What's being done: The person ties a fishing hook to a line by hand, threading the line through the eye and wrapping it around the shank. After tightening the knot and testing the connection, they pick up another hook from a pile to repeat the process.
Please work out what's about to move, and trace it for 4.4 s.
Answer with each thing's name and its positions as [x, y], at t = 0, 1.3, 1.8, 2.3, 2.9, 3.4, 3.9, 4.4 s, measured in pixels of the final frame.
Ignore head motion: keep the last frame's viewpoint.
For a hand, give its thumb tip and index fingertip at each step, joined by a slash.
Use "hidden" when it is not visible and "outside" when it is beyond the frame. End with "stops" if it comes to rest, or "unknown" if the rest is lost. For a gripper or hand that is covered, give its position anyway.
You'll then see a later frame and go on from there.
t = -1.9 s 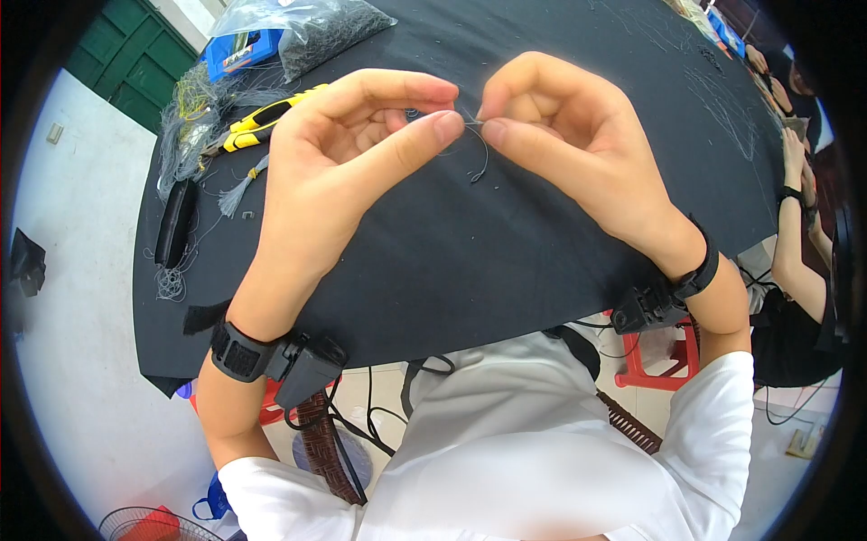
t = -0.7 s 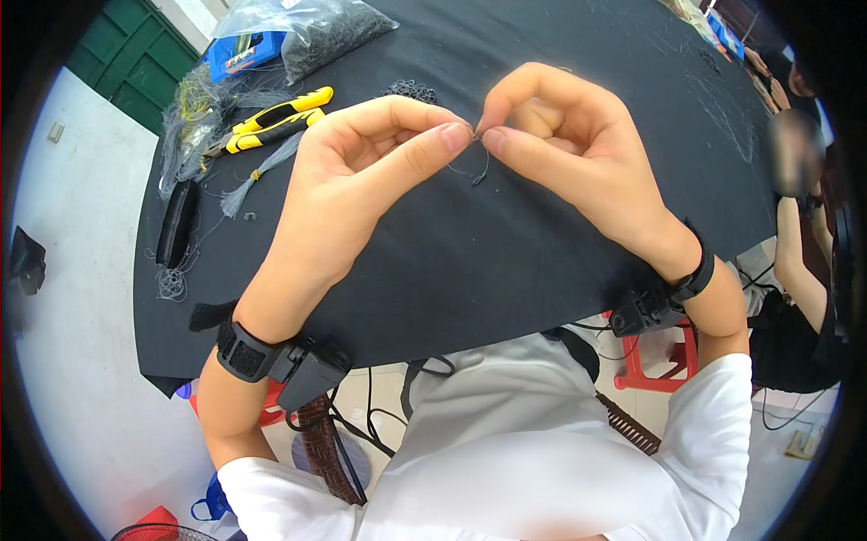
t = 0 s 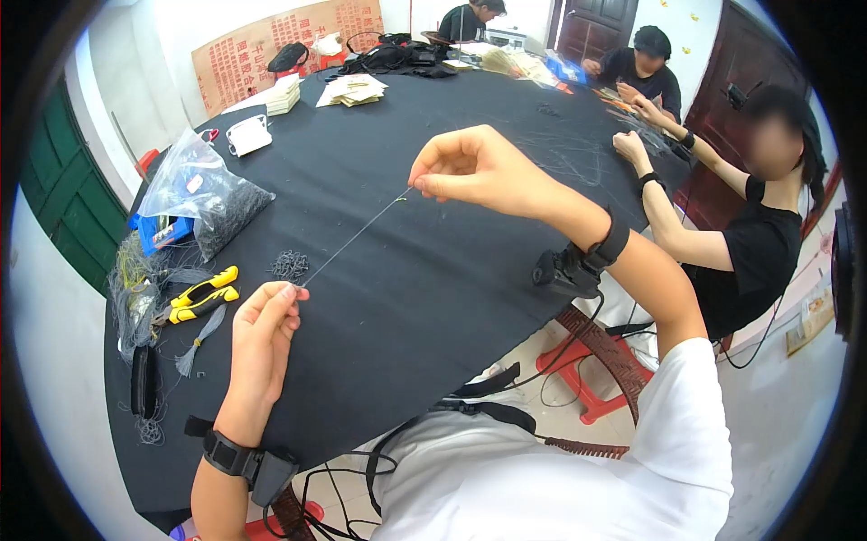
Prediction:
gray fishing line with tied hook: [356, 235] [533, 113] [569, 77] hidden hidden hidden hidden hidden
left hand: [286, 289]/[296, 289] [312, 304]/[329, 296] [269, 299]/[288, 308] [285, 275]/[305, 289] [302, 305]/[323, 304] stops
right hand: [421, 182]/[417, 185] [546, 98]/[543, 103] [574, 54]/[574, 61] [582, 52]/[590, 48] [583, 151]/[579, 151] [535, 146]/[542, 151] [508, 111]/[513, 110] unknown

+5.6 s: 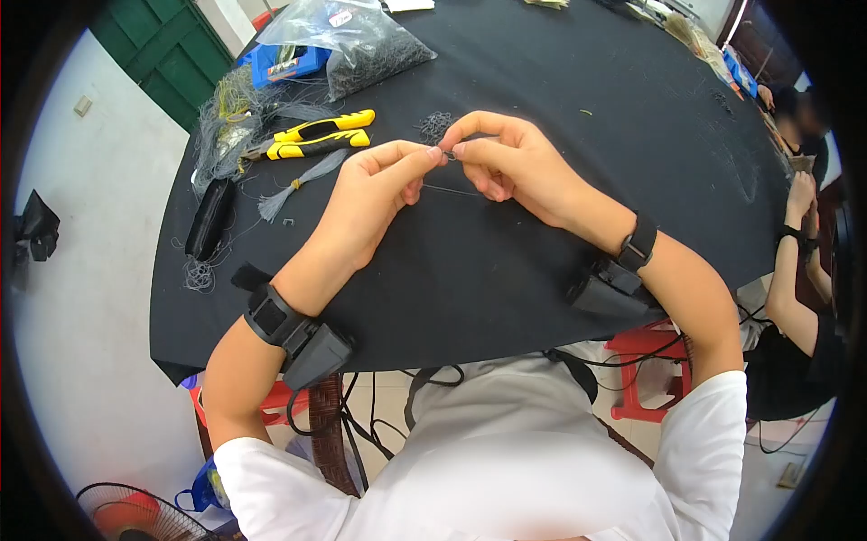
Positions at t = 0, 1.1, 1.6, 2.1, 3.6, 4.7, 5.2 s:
gray fishing line: [450, 189] [475, 201] [473, 200] [478, 201] [473, 196] [477, 199] [482, 194]
right hand: [462, 147]/[449, 150] [481, 130]/[477, 122] [491, 117]/[489, 112] [489, 137]/[484, 126] [497, 117]/[495, 116] [501, 120]/[492, 114] [502, 118]/[491, 110]

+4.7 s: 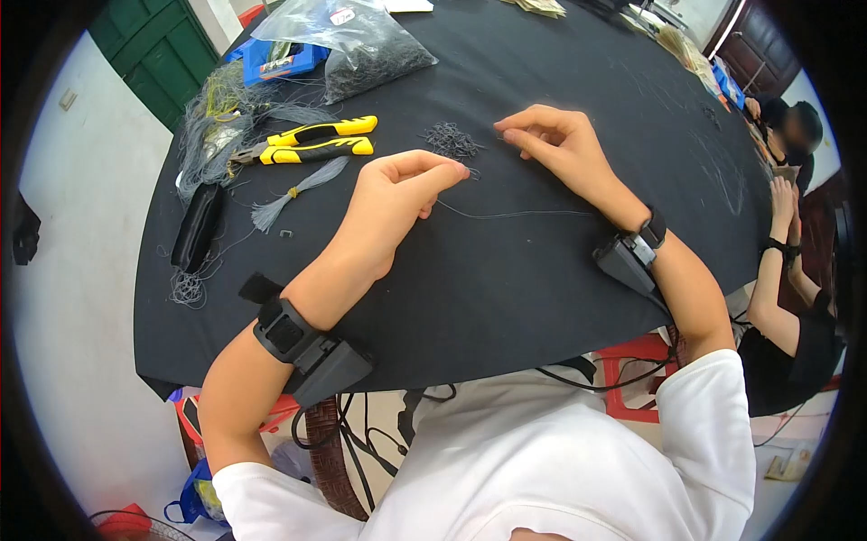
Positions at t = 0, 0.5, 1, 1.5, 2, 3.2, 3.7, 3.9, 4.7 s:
gray fishing line: [490, 216] [494, 212] [527, 215] [523, 222] [523, 219] stops
small dark fishing hook: [497, 130] [499, 129] [532, 137] [515, 163] [514, 163] [516, 167] [514, 167] [509, 163] [508, 171]
left hand: [461, 169]/[465, 176] [456, 164]/[461, 171] [497, 150]/[499, 159] [503, 161]/[507, 165] [501, 169]/[508, 164] [508, 181]/[503, 171] [504, 182]/[497, 172] [508, 175]/[508, 171] [499, 172]/[502, 175]
right hand: [511, 135]/[501, 128] [513, 134]/[501, 124] [544, 145]/[530, 139] [530, 177]/[518, 166] [531, 172]/[521, 161] [531, 179]/[519, 169] [532, 177]/[518, 168] [531, 177]/[517, 162] [527, 182]/[515, 171]

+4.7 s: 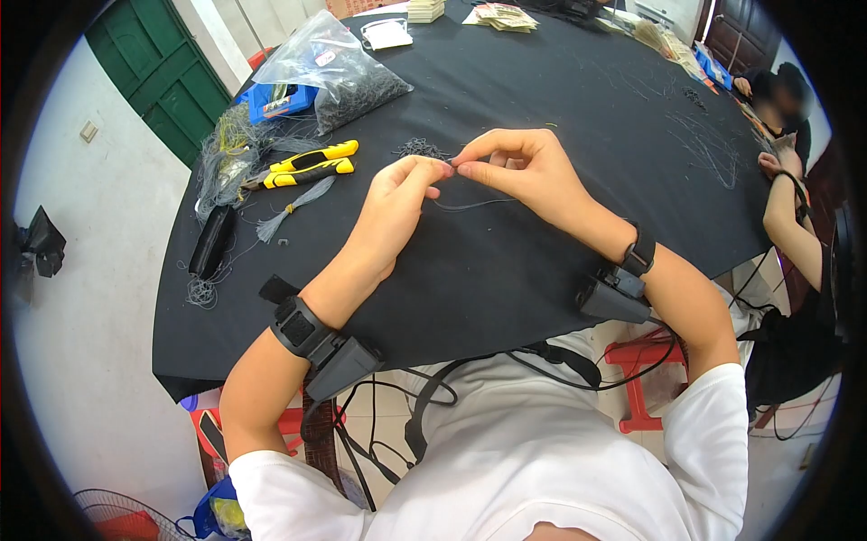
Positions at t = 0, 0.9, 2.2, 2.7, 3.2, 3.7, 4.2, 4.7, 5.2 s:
gray fishing line: [467, 206] [473, 199] [471, 200] [470, 200] [474, 198] [463, 164] [456, 160] stops

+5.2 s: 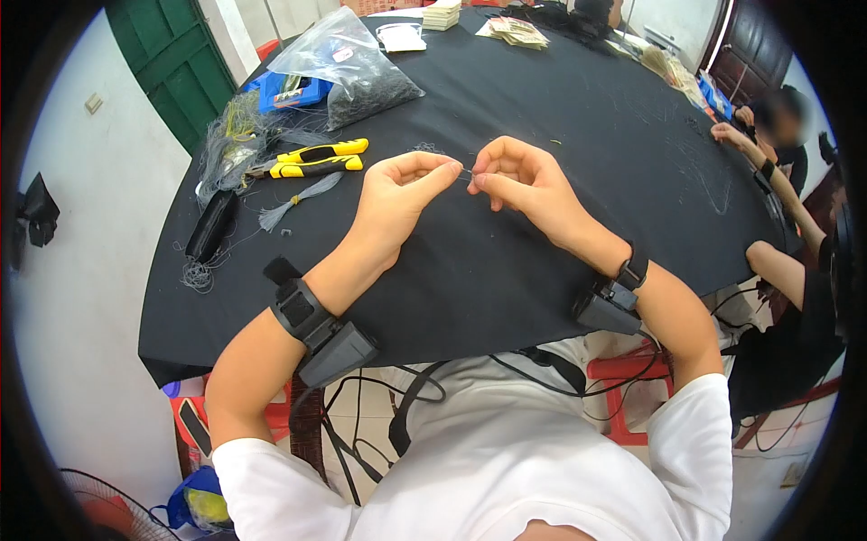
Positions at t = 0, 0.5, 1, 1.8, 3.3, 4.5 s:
gray fishing line: [466, 172] [486, 194] [488, 157] [535, 190] [488, 195] [487, 194]
small dark fishing hook: hidden [489, 198] [485, 190] [510, 236] [479, 185] [478, 181]
left hand: [457, 167]/[460, 167] [473, 182]/[482, 182] [472, 186]/[477, 185] [496, 230]/[499, 228] [465, 185]/[470, 176] [464, 184]/[469, 174]
right hand: [482, 179]/[476, 171] [467, 199]/[459, 192] [515, 136]/[506, 135] [565, 101]/[553, 96] [495, 182]/[499, 181] [492, 184]/[496, 184]

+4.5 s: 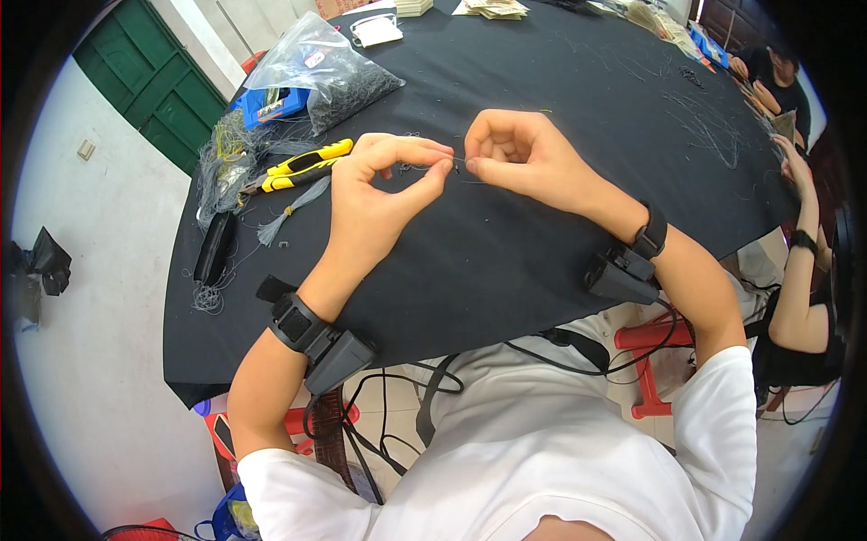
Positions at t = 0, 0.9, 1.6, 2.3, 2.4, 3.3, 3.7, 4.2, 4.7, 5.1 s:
gray fishing line: [469, 179] [451, 175] [448, 170] [451, 148] [453, 149] [455, 155] [461, 149] [463, 169] [441, 176] [447, 175]
small dark fishing hook: [457, 166] hidden hidden [446, 156] [447, 157] [451, 162] [456, 164] [464, 169] [443, 149] [456, 161]
left hand: [442, 171]/[445, 160] [438, 161]/[443, 153] [431, 155]/[435, 146] [430, 154]/[433, 143] [433, 155]/[434, 143] [432, 157]/[434, 146] [439, 160]/[440, 148] [444, 163]/[448, 148] [430, 152]/[431, 140] [443, 160]/[446, 150]
right hand: [472, 166]/[477, 166] [458, 192]/[460, 193] [456, 191]/[459, 195] [475, 157]/[474, 149] [476, 151]/[477, 144] [477, 165]/[477, 160] [483, 147]/[485, 143] [469, 161]/[468, 170] [445, 194]/[458, 197] [465, 179]/[469, 173]

